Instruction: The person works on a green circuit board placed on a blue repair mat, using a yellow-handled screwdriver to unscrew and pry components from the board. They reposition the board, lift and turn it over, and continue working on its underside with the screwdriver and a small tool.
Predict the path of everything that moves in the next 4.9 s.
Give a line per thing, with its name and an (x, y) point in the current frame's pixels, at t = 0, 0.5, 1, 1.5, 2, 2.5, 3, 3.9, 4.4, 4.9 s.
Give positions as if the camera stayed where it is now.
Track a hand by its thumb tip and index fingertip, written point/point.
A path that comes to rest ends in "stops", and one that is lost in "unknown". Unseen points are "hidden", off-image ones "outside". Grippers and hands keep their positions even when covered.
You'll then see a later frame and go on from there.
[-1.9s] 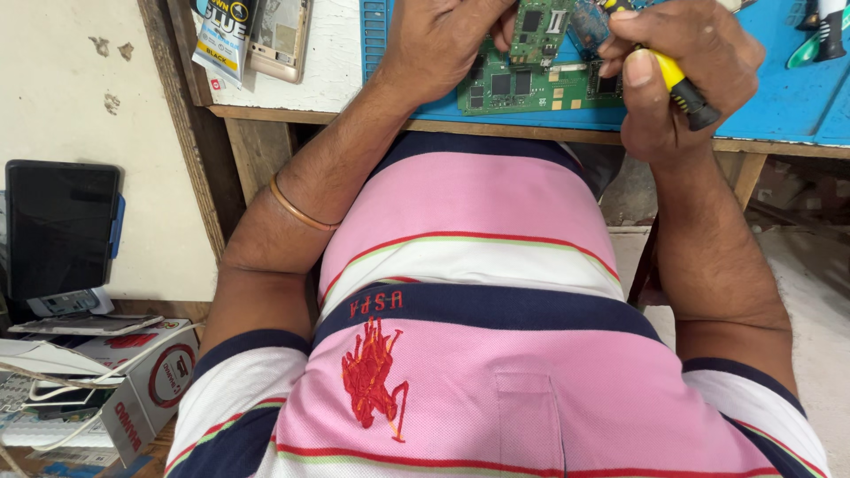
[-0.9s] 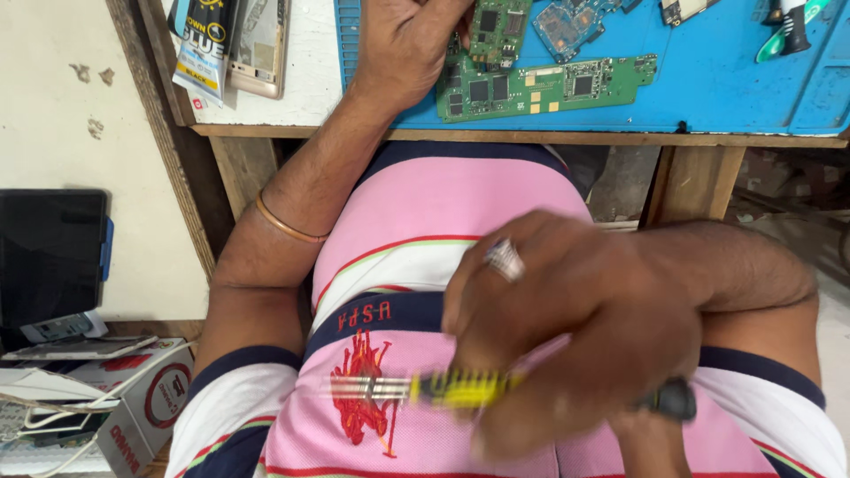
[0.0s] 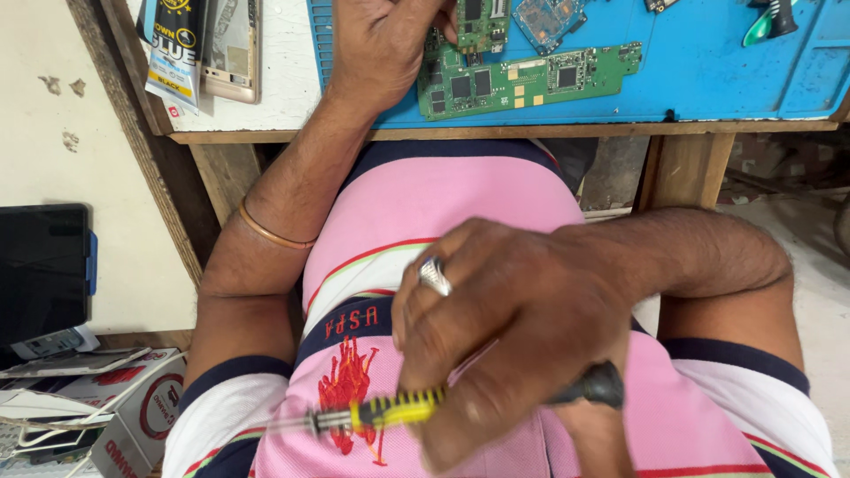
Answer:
yellow and black screwdriver: (434, 404) (598, 31) (582, 35) (563, 45) (560, 38) (598, 21) (643, 5) (588, 29) (592, 33) (582, 50)
small green circuit board: (482, 20) (495, 22) (501, 26) (498, 31) (499, 24) (498, 21) (493, 16) (497, 7) (495, 6) (490, 8)
left hand: outside/(463, 2) outside/(476, 12) outside/(484, 19) outside/(482, 16) outside/(485, 12) outside/(480, 14) outside/(474, 16) outside outside/(466, 2) unknown
right hand: outside/(451, 400) (581, 45)/outside (560, 44)/outside (551, 42)/(542, 8) (556, 33)/(542, 5) (597, 15)/outside outside (574, 27)/outside (586, 27)/(570, 6) (571, 38)/(560, 21)

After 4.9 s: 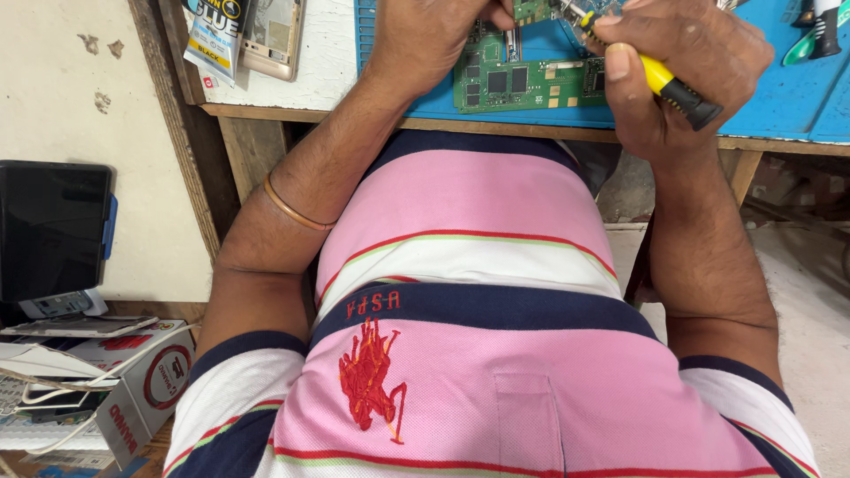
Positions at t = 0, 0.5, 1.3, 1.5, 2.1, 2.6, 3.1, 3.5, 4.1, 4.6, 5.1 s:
yellow and black screwdriver: (628, 54) (625, 59) (627, 54) (643, 38) (630, 47) (627, 56) (640, 44) (583, 60) (573, 68) (621, 39) (500, 238)
right hand: (619, 42)/(609, 25) (619, 49)/(606, 32) (620, 40)/(604, 22) (635, 31)/(616, 13) (625, 37)/(608, 22) (622, 48)/(607, 31) (631, 34)/(615, 22) (571, 60)/(571, 45) (570, 58)/(563, 57) (608, 39)/(611, 24) (591, 370)/(491, 278)

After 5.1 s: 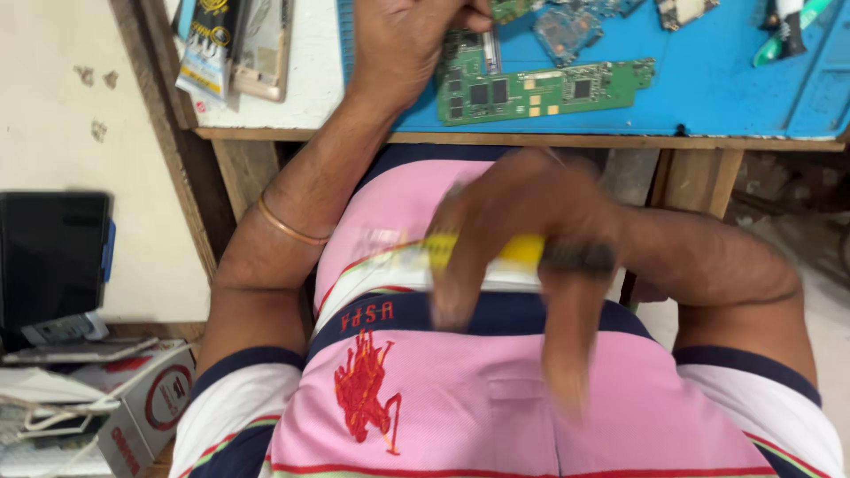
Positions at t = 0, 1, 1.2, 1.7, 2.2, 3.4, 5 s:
yellow and black screwdriver: (489, 250) (527, 445) (569, 97) (684, 32) (643, 20) (632, 23) (647, 55)
small green circuit board: (511, 8) (481, 10) (489, 13) (511, 20) (532, 27) (528, 27) (523, 14)
right hand: (583, 379)/(481, 289) outside/(515, 415) (542, 144)/(528, 125) (690, 38)/(636, 12) (579, 16)/(592, 12) (582, 23)/(584, 28) (619, 49)/(621, 12)

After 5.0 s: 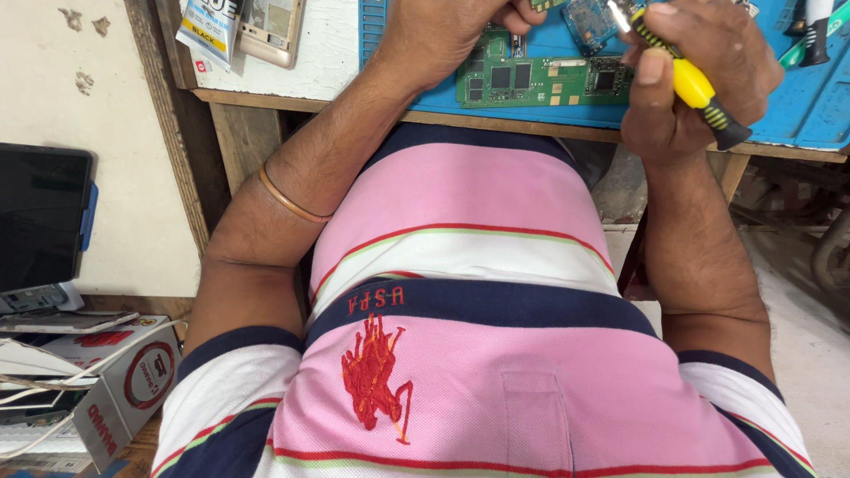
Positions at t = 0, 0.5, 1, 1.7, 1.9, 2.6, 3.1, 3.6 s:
yellow and black screwdriver: (671, 57) (641, 45) (644, 49) (652, 45) (652, 48) (664, 47) stops
right hand: (645, 49)/(650, 12) (626, 36)/(622, 2) (632, 35)/(620, 8) (633, 30)/(632, 3) (642, 31)/(622, 6) (652, 31)/(638, 0) (642, 31)/(633, 3) (648, 32)/(630, 3)

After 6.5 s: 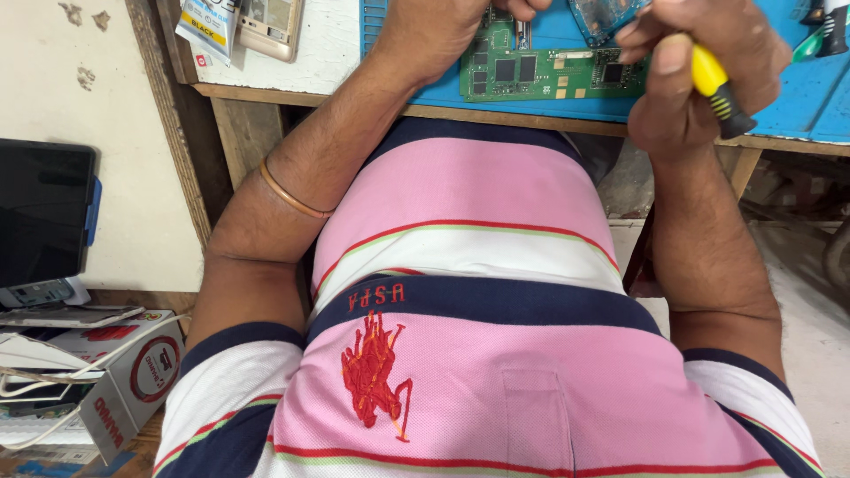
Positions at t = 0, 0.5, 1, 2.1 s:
yellow and black screwdriver: (693, 50) (675, 19) (667, 19) (624, 27)
right hand: (665, 40)/(654, 2) (641, 1)/outside (623, 6)/outside (580, 38)/(593, 6)

